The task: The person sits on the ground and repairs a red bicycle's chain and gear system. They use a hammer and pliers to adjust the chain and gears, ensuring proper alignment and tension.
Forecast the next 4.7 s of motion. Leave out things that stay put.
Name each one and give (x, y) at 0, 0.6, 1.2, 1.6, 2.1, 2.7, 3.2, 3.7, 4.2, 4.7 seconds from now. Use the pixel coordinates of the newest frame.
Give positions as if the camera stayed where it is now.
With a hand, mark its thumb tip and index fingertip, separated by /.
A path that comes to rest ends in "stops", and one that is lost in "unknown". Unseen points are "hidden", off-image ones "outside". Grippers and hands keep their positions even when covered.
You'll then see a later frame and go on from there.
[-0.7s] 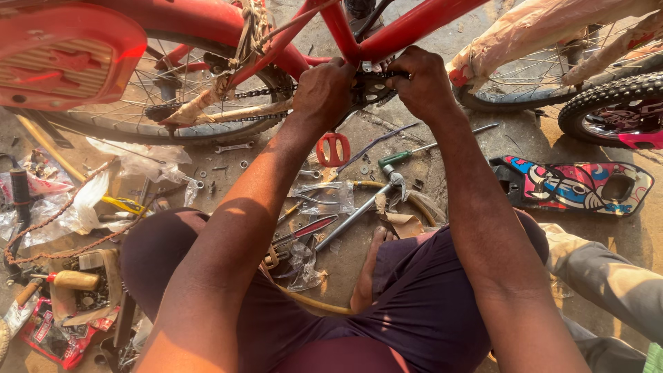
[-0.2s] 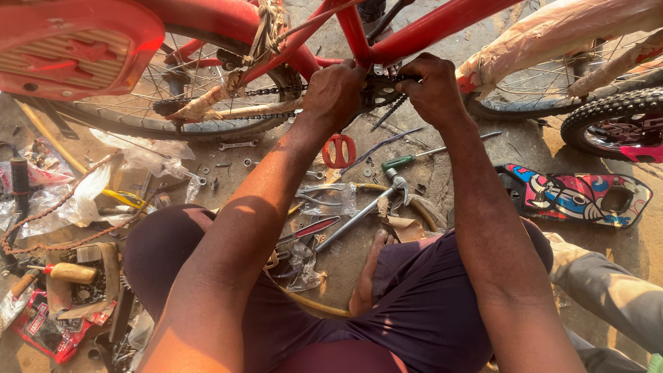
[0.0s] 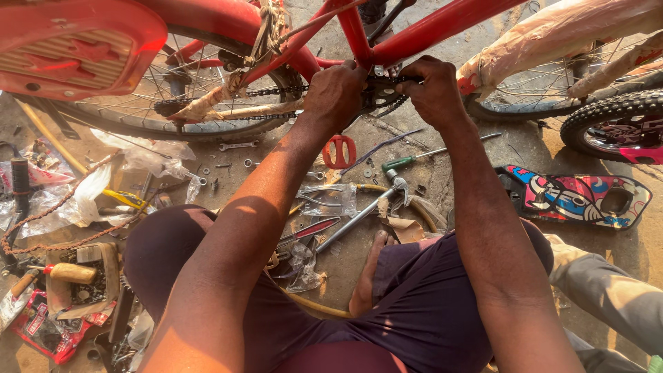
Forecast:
black bicycle chain: (385, 79) (391, 80) (386, 82) (387, 81) (390, 81) (388, 82) (386, 83) (394, 97) stops
right hand: (398, 87)/(399, 79) (397, 86)/(398, 76) (398, 88)/(400, 79) (397, 88)/(398, 77) (402, 92)/(397, 79) (399, 92)/(396, 82) (397, 90)/(396, 78) (403, 88)/(402, 78) (417, 83)/(414, 76) (432, 82)/(428, 78)

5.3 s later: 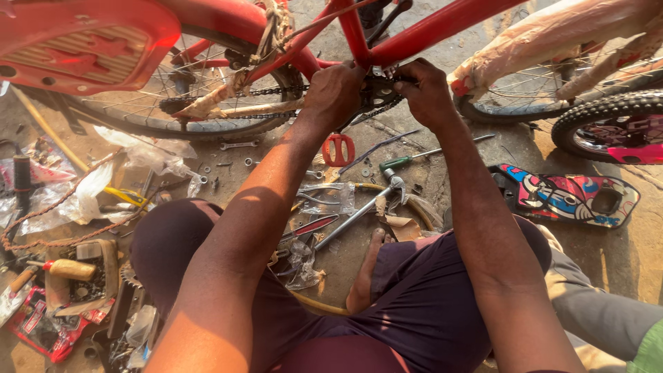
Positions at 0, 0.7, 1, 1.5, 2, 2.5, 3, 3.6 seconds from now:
black bicycle chain: (385, 79) (386, 81) (384, 77) (381, 76) (382, 77) (391, 102) (366, 114) (359, 144)
left hand: (360, 83)/(356, 77) (362, 84)/(359, 81) (359, 80)/(355, 76) (356, 81)/(354, 74) (356, 83)/(352, 79) (348, 83)/(353, 74) (328, 68)/(329, 71) (311, 105)/(317, 100)
right hand: (397, 87)/(395, 76) (397, 86)/(398, 76) (395, 86)/(395, 76) (393, 86)/(391, 77) (395, 85)/(396, 80) (437, 91)/(438, 84) (445, 116)/(446, 110) (431, 139)/(428, 137)

